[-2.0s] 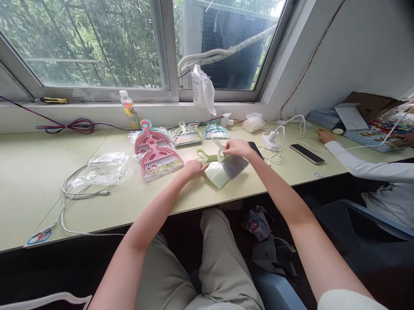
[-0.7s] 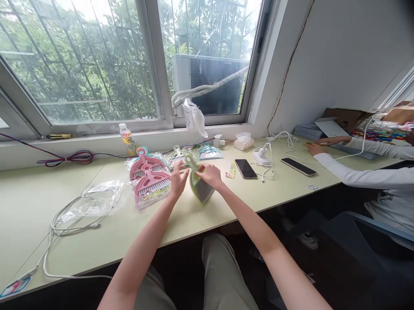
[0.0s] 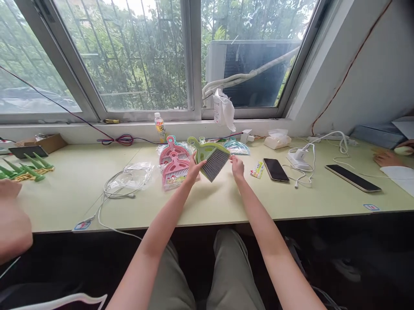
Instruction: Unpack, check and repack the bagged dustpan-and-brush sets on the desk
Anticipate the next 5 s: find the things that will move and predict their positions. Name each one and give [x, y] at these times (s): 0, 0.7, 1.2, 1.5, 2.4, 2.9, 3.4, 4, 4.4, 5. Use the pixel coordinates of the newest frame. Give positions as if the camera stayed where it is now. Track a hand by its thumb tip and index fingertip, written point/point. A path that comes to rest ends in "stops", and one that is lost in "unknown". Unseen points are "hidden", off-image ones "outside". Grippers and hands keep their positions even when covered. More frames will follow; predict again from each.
green dustpan: [206, 155] [207, 156] [207, 157] [206, 154] [204, 151] [206, 151] [206, 152] [213, 151] [213, 152] [204, 163]
colorful label card: [258, 170] [239, 167] [234, 163] [238, 158] [217, 156] [217, 157] [218, 158] [223, 158] [222, 157] [212, 167]
clear plastic bag: [131, 177] [131, 177] [131, 177] [131, 177] [131, 177] [131, 177] [131, 177] [129, 182] [146, 156] [178, 153]
left hand: [206, 160]/[199, 150] [208, 161]/[202, 152] [208, 161]/[202, 152] [205, 160]/[198, 152] [209, 161]/[193, 149] [210, 161]/[195, 148] [212, 162]/[199, 149] [145, 178]/[140, 180] [136, 149]/[136, 149] [173, 156]/[173, 156]
right hand: [233, 156]/[230, 157] [237, 170]/[239, 163] [231, 166]/[234, 165] [240, 157]/[238, 159] [217, 158]/[223, 155] [218, 158]/[227, 152] [217, 157]/[220, 156] [223, 157]/[228, 156] [223, 157]/[228, 156] [214, 165]/[218, 161]

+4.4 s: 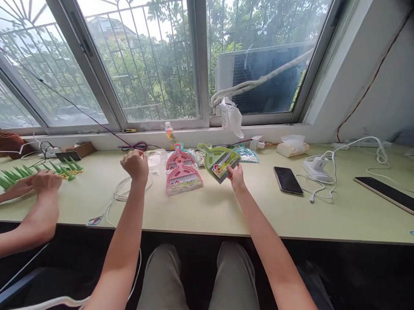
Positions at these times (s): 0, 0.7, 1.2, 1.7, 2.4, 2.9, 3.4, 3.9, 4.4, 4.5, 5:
green dustpan: [217, 159] [208, 170] [208, 167] [210, 163] [214, 158] [215, 158] [214, 160] [207, 161] [207, 163] [205, 165] [198, 172]
green hand brush: [219, 161] [211, 171] [210, 170] [213, 165] [217, 161] [218, 161] [216, 162] [212, 165] [211, 168] [209, 169] [202, 176]
colorful label card: [224, 164] [216, 174] [213, 173] [216, 168] [221, 166] [222, 165] [219, 166] [214, 169] [213, 172] [211, 174] [205, 177]
clear plastic bag: [153, 162] [182, 159] [194, 155] [201, 150] [208, 155] [208, 154] [207, 155] [200, 158] [197, 163] [196, 164] [192, 174]
left hand: [144, 155]/[144, 155] [179, 162]/[178, 162] [198, 165]/[199, 165] [199, 162]/[200, 157] [209, 167]/[212, 166] [209, 169]/[202, 160] [204, 169]/[207, 166] [207, 171]/[211, 166] [207, 169]/[210, 166] [206, 167]/[205, 161] [201, 167]/[204, 163]
right hand: [226, 164]/[232, 163] [218, 173]/[222, 168] [214, 171]/[220, 166] [217, 167]/[224, 165] [222, 166]/[238, 160] [223, 166]/[240, 160] [220, 166]/[236, 158] [213, 168]/[227, 157] [211, 170]/[225, 158] [209, 170]/[224, 158] [203, 175]/[216, 159]

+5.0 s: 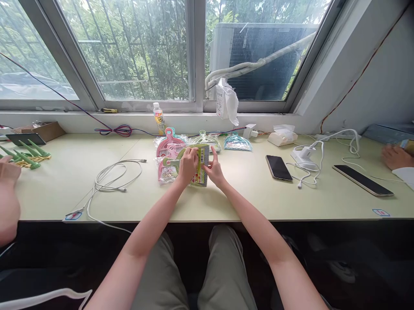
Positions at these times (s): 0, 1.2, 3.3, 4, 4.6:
green dustpan: [193, 159] [210, 145] [206, 150] [207, 147] [210, 147]
green hand brush: [197, 164] [213, 148] [208, 153] stops
colorful label card: [201, 165] [216, 153] [209, 156] stops
clear plastic bag: [188, 162] [212, 141] [209, 152] stops
left hand: [196, 154]/[200, 150] [193, 148]/[191, 143] [196, 159]/[194, 158] [199, 165]/[200, 156] [202, 158]/[198, 149]
right hand: [199, 163]/[212, 146] [218, 150]/[241, 146] [225, 153]/[221, 150] [222, 154]/[224, 149] [225, 157]/[224, 155]

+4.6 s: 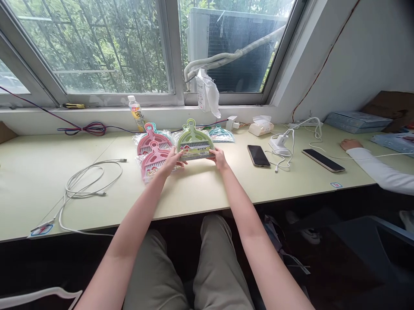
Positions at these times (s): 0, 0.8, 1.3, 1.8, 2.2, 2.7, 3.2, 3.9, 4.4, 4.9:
green dustpan: [193, 141] [191, 142] [206, 141] [186, 134] stops
green hand brush: [194, 146] [191, 145] [206, 144] [186, 136] stops
colorful label card: [195, 152] [195, 151] [207, 148] [187, 140] stops
clear plastic bag: [195, 146] [192, 146] [206, 144] [186, 136] stops
teal dustpan: [221, 134] [221, 134] [221, 134] [221, 134] [221, 134] [221, 134] [222, 142] [188, 144] [178, 136] [183, 139]
teal hand brush: [222, 137] [222, 137] [222, 137] [222, 137] [222, 137] [222, 137] [221, 144] [189, 148] [182, 139] [187, 143]
colorful label card: hidden hidden hidden hidden hidden hidden [219, 148] [192, 158] [187, 145] [193, 150]
clear plastic bag: [223, 136] [223, 136] [223, 136] [223, 136] [223, 136] [223, 136] [222, 143] [190, 149] [183, 138] [187, 142]
left hand: [186, 153]/[182, 144] [188, 159]/[196, 155] [205, 170]/[212, 160] [198, 167]/[203, 165] [196, 166]/[200, 168] [198, 166]/[201, 168] [196, 163]/[200, 165] unknown
right hand: [209, 150]/[208, 148] [205, 152]/[204, 151] [218, 149]/[217, 147] [202, 140]/[201, 137] [202, 136]/[207, 132] [218, 139]/[218, 142] [232, 145]/[237, 139] [207, 141]/[204, 136] [192, 149]/[193, 153] [196, 145]/[201, 143]

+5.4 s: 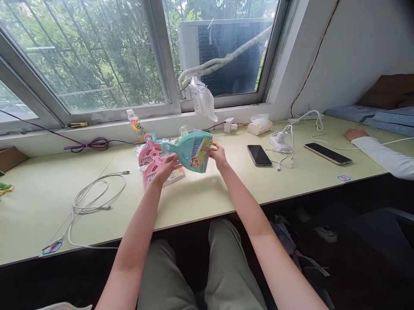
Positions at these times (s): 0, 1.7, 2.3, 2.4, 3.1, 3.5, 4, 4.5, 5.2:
teal dustpan: [192, 150] [212, 138] [208, 141] [204, 140] [199, 163] [193, 165] [195, 165] [204, 175] [202, 175]
teal hand brush: [196, 152] [216, 140] [211, 143] [208, 143] [201, 167] [195, 170] [224, 147] [231, 162] [208, 170]
colorful label card: [202, 154] [222, 142] [217, 146] [214, 145] [232, 151] [223, 153] stops
clear plastic bag: [181, 148] hidden [110, 183] stops
right hand: [204, 148]/[210, 145] [222, 142]/[227, 142] [219, 144]/[223, 143] [215, 145]/[219, 143] [231, 151]/[235, 142] [192, 160]/[195, 160] [227, 138]/[221, 142] [228, 156]/[229, 155] [204, 163]/[206, 161]

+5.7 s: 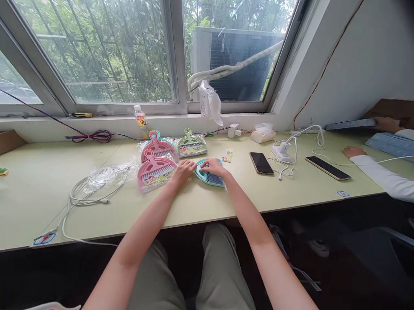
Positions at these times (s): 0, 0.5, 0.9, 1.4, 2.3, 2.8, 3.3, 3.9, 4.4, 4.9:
teal dustpan: [207, 174] [209, 175] [199, 163] [194, 158] [189, 156] [185, 152] [186, 152] [192, 152] [194, 154] [197, 154]
teal hand brush: [212, 175] [214, 174] [202, 165] [198, 161] [193, 159] [189, 153] [191, 153] [196, 154] [198, 155] [201, 155]
colorful label card: [228, 156] [228, 156] [228, 156] [223, 155] [210, 143] [194, 153] [196, 153] [200, 156] [203, 155] [208, 154]
clear plastic bag: [110, 177] [110, 177] [110, 177] [110, 177] [110, 177] [110, 177] [110, 177] [110, 177] [109, 179] [132, 141]
left hand: [190, 169]/[196, 168] [195, 170]/[199, 171] [203, 164]/[192, 151] [192, 160]/[188, 153] [187, 159]/[182, 153] [187, 158]/[173, 151] [187, 160]/[177, 149] [192, 157]/[187, 147] [120, 178]/[121, 173] [124, 148]/[127, 147]
right hand: [200, 171]/[201, 169] [203, 171]/[202, 170] [197, 155]/[197, 155] [219, 160]/[220, 162] [208, 154]/[204, 152] [192, 163]/[192, 165] [201, 152]/[199, 150] [203, 156]/[205, 152] [205, 157]/[206, 153] [207, 156]/[208, 153]

